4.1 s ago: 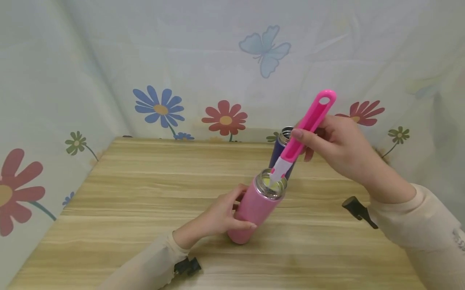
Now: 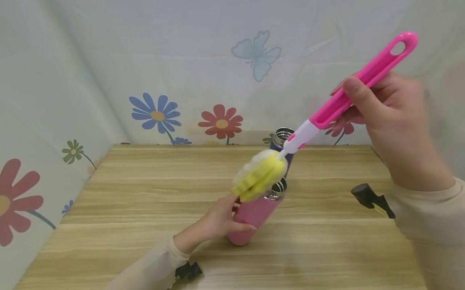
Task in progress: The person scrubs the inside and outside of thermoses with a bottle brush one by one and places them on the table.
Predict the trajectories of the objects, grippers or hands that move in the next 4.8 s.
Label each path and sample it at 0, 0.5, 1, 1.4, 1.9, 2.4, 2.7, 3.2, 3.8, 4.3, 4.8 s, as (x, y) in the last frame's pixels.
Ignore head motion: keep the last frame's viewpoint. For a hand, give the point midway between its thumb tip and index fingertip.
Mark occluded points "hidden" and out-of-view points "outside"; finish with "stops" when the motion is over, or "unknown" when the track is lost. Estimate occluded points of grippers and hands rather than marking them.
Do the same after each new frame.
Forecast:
pink bottle brush with yellow sponge: hidden (310, 120) (318, 117) (330, 117) (350, 118) (372, 127) (383, 135) (377, 136) (370, 137) (341, 133) (318, 124)

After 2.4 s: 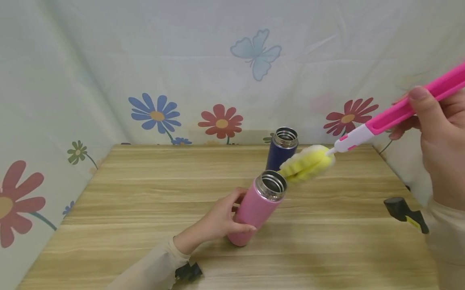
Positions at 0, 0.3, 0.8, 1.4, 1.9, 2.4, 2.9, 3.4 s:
pink bottle brush with yellow sponge: (371, 127) (382, 136) (376, 137) (369, 138) (338, 134) (314, 125) (305, 123) (315, 122)
right hand: (400, 93) (416, 94) unknown

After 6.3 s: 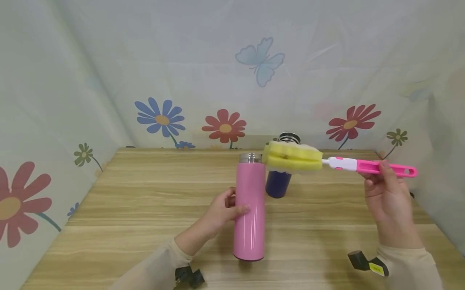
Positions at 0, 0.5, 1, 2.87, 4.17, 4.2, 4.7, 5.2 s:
pink bottle brush with yellow sponge: (335, 165) (320, 168) (306, 170) hidden (295, 183) (295, 183) (299, 177) (305, 171)
left hand: (245, 196) (244, 196) (244, 198) (236, 191) (236, 193) (236, 193) (241, 193) (241, 194)

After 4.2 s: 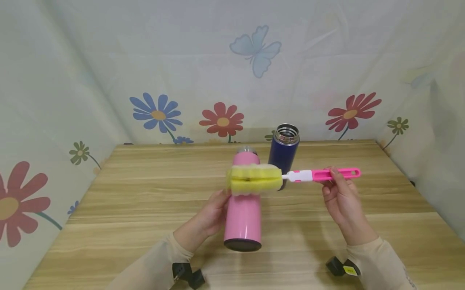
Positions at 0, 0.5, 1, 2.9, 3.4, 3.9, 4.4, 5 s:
pink thermos: (244, 201) (245, 202) (246, 203) (243, 194) (241, 193) (239, 192) stops
pink bottle brush with yellow sponge: (294, 176) (297, 170) (304, 164) hidden (312, 196) (314, 203) (315, 209) (314, 223)
left hand: (234, 188) (239, 188) (239, 189) (237, 184) (234, 181) (232, 180) stops

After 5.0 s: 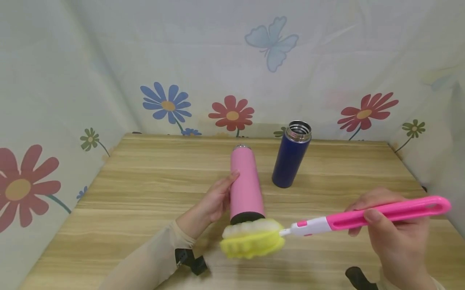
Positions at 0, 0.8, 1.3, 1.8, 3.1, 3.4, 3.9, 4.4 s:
pink bottle brush with yellow sponge: (327, 224) (345, 221) (366, 217) (376, 212) (325, 225) (332, 223) (347, 221) (365, 215)
right hand: (352, 202) (369, 195) (396, 189) (410, 188) (347, 201) (354, 199) (374, 193) (396, 185)

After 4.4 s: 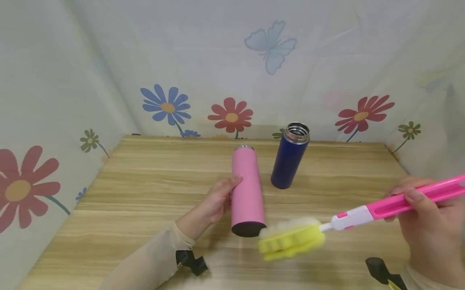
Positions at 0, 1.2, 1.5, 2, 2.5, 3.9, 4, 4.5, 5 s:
pink thermos: (247, 190) (243, 178) (240, 171) (238, 162) (239, 157) stops
pink bottle brush with yellow sponge: (363, 214) (367, 197) (362, 193) (354, 186) (340, 185) (322, 199) (321, 200) (317, 207) (314, 209)
left hand: (241, 178) (237, 173) (235, 169) (235, 162) (235, 157) stops
right hand: (392, 185) (384, 183) (375, 187) (363, 191) (344, 195) (319, 215) (319, 217) (311, 225) (308, 229)

